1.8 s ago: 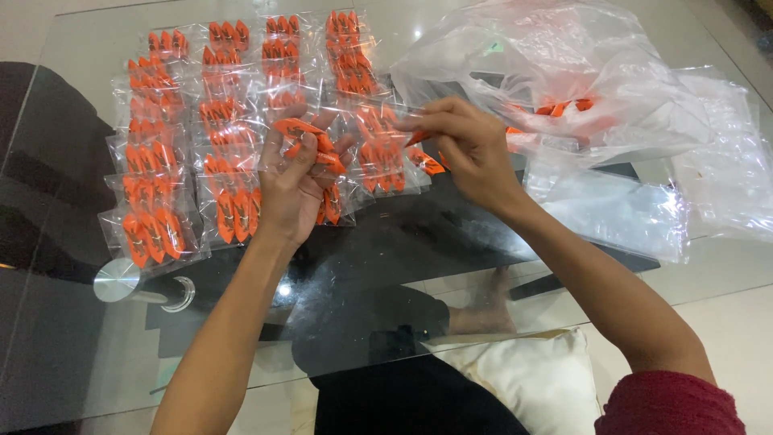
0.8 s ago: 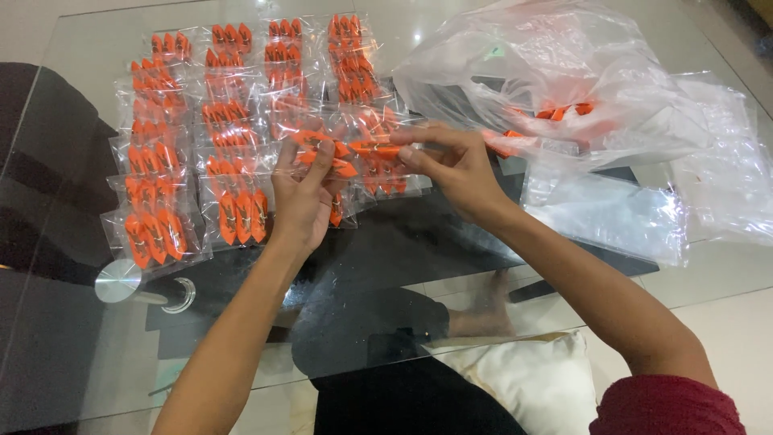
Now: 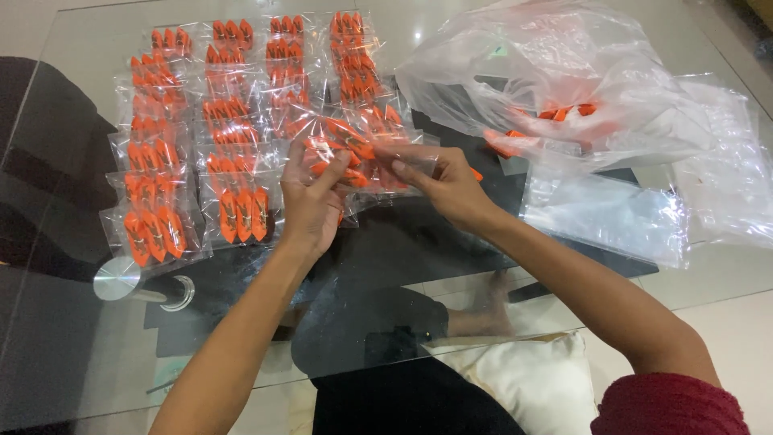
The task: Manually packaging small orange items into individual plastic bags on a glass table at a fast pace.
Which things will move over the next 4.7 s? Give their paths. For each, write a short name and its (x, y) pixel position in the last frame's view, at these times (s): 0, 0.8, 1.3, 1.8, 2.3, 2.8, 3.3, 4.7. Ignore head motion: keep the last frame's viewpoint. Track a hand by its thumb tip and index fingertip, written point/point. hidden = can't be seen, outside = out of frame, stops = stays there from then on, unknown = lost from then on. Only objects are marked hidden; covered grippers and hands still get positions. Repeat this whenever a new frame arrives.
small clear bag of orange clips: (347, 152) (351, 137) (404, 172) (391, 164) (374, 156) (375, 152) (381, 148) (383, 147)
left hand: (339, 160)/(319, 136) (333, 139)/(329, 118) (390, 188)/(382, 154) (402, 204)/(371, 135) (390, 179)/(363, 139) (377, 170)/(370, 134) (382, 174)/(367, 136) (357, 159)/(337, 144)
right hand: (386, 163)/(376, 144) (400, 144)/(404, 115) (446, 105)/(465, 56) (399, 163)/(401, 113) (397, 176)/(390, 131) (395, 175)/(397, 139) (389, 168)/(400, 159) (379, 179)/(384, 155)

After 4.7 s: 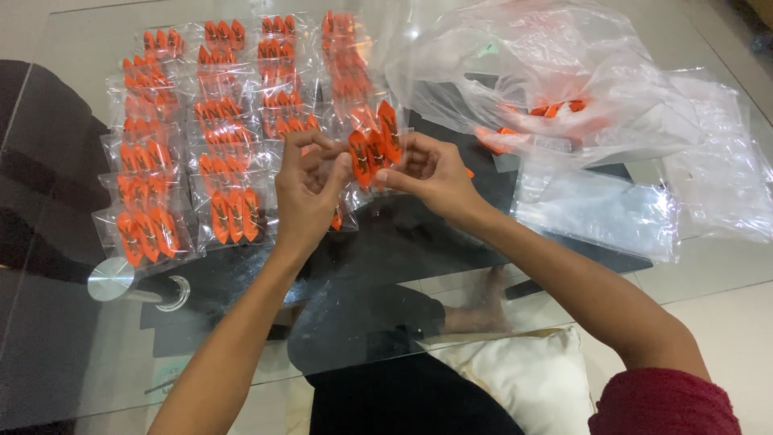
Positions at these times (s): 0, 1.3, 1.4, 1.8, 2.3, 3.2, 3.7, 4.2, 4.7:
left hand: (347, 157)/(327, 142) (365, 175)/(327, 136) (367, 176)/(322, 130) (361, 168)/(322, 136) (351, 159)/(331, 142) (372, 183)/(348, 118) (371, 176)/(310, 114) (347, 153)/(293, 117) (344, 154)/(336, 144)
right hand: (369, 177)/(374, 153) (397, 144)/(399, 110) (396, 146)/(397, 109) (380, 167)/(379, 135) (384, 163)/(390, 123) (464, 72)/(491, 54) (397, 146)/(404, 116) (388, 134)/(387, 126) (382, 141)/(386, 132)

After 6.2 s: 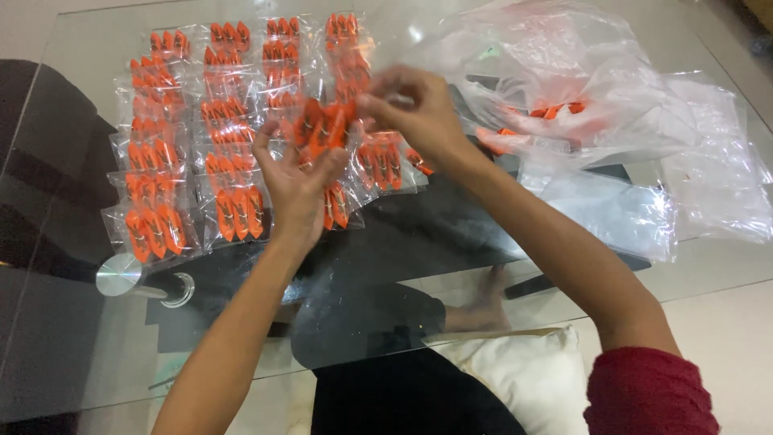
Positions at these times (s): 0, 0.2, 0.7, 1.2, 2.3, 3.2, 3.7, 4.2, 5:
small clear bag of orange clips: (324, 124) (281, 111) (284, 106) (293, 105) (294, 108) (343, 156) (358, 156) (359, 169) (356, 164)
left hand: (338, 154)/(278, 122) (300, 136)/(239, 110) (285, 128)/(255, 125) (310, 137)/(269, 113) (307, 138)/(283, 122) (334, 171)/(320, 135) (353, 161)/(334, 129) (355, 188)/(343, 156) (337, 183)/(328, 150)
right hand: (356, 99)/(366, 102) (299, 86)/(309, 60) (290, 73)/(297, 84) (311, 65)/(310, 45) (312, 88)/(321, 77) (330, 118)/(325, 91) (375, 163)/(373, 135) (364, 167)/(363, 149) (433, 99)/(437, 91)

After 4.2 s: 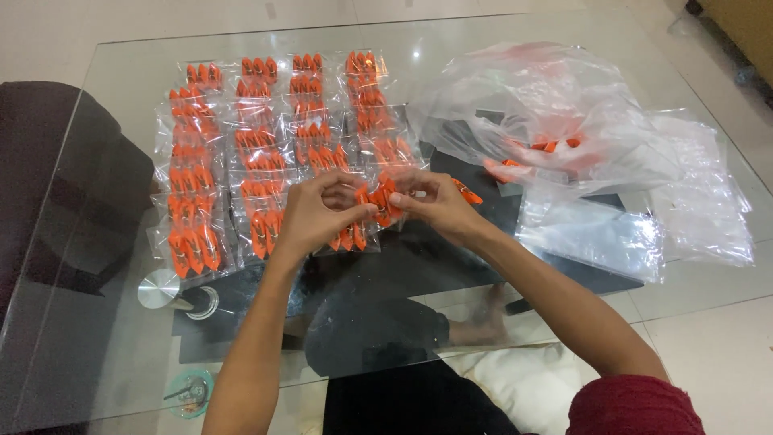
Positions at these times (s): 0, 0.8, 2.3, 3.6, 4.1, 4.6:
small clear bag of orange clips: (379, 197) (376, 192) (358, 179) (371, 173) (387, 168) (389, 169)
left hand: (375, 214)/(364, 185) (359, 209)/(351, 179) (330, 165)/(331, 158) (383, 195)/(321, 158) (389, 198)/(343, 162) (386, 197)/(348, 162)
right hand: (384, 196)/(382, 179) (445, 138)/(449, 130) (451, 176)/(424, 166) (406, 166)/(400, 153) (407, 167)/(411, 152) (409, 168)/(410, 159)

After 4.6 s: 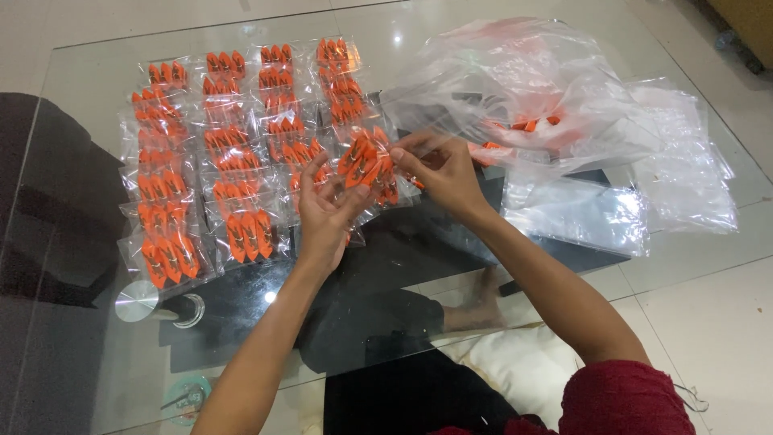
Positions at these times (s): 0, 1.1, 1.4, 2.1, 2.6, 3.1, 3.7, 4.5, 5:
small clear bag of orange clips: (366, 160) (353, 163) (359, 159) (363, 159) (359, 162) (361, 168) (364, 178) (373, 189) (381, 192)
left hand: (366, 188)/(325, 154) (343, 176)/(319, 158) (343, 179)/(329, 152) (343, 178)/(338, 166) (335, 168)/(334, 161) (337, 173)/(338, 170) (337, 171)/(342, 162) (346, 174)/(352, 178) (349, 178)/(339, 158)
right hand: (386, 157)/(387, 148) (385, 177)/(379, 153) (387, 176)/(385, 158) (382, 165)/(383, 159) (380, 174)/(383, 169) (386, 168)/(385, 164) (385, 183)/(386, 155) (393, 157)/(386, 156) (394, 155)/(399, 120)

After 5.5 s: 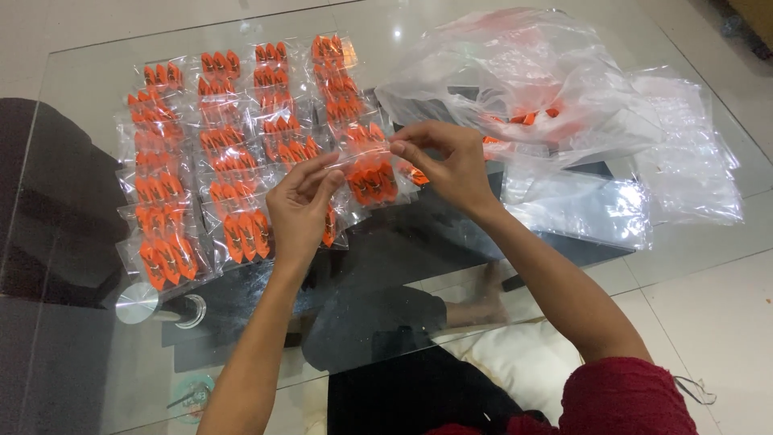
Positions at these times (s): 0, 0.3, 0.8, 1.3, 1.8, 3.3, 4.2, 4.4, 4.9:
small clear bag of orange clips: (372, 180) (374, 183) (410, 144) (392, 196) (384, 195) (390, 214) stops
clear packet of three orange clips: (327, 226) (327, 226) (327, 226) (325, 207) (322, 221) (323, 240) stops
left hand: (342, 174)/(338, 155) (340, 170)/(338, 165) (315, 191)/(292, 156) (313, 195)/(305, 177) (314, 208)/(309, 189) (268, 212)/(261, 221) (270, 211)/(270, 203) (269, 210)/(271, 198) (262, 203)/(256, 184)
right hand: (391, 145)/(390, 136) (391, 146)/(385, 140) (428, 117)/(428, 94) (399, 170)/(393, 161) (392, 170)/(390, 162) (301, 126)/(297, 111) (295, 126)/(299, 119) (299, 127)/(302, 119) (345, 78)/(345, 66)

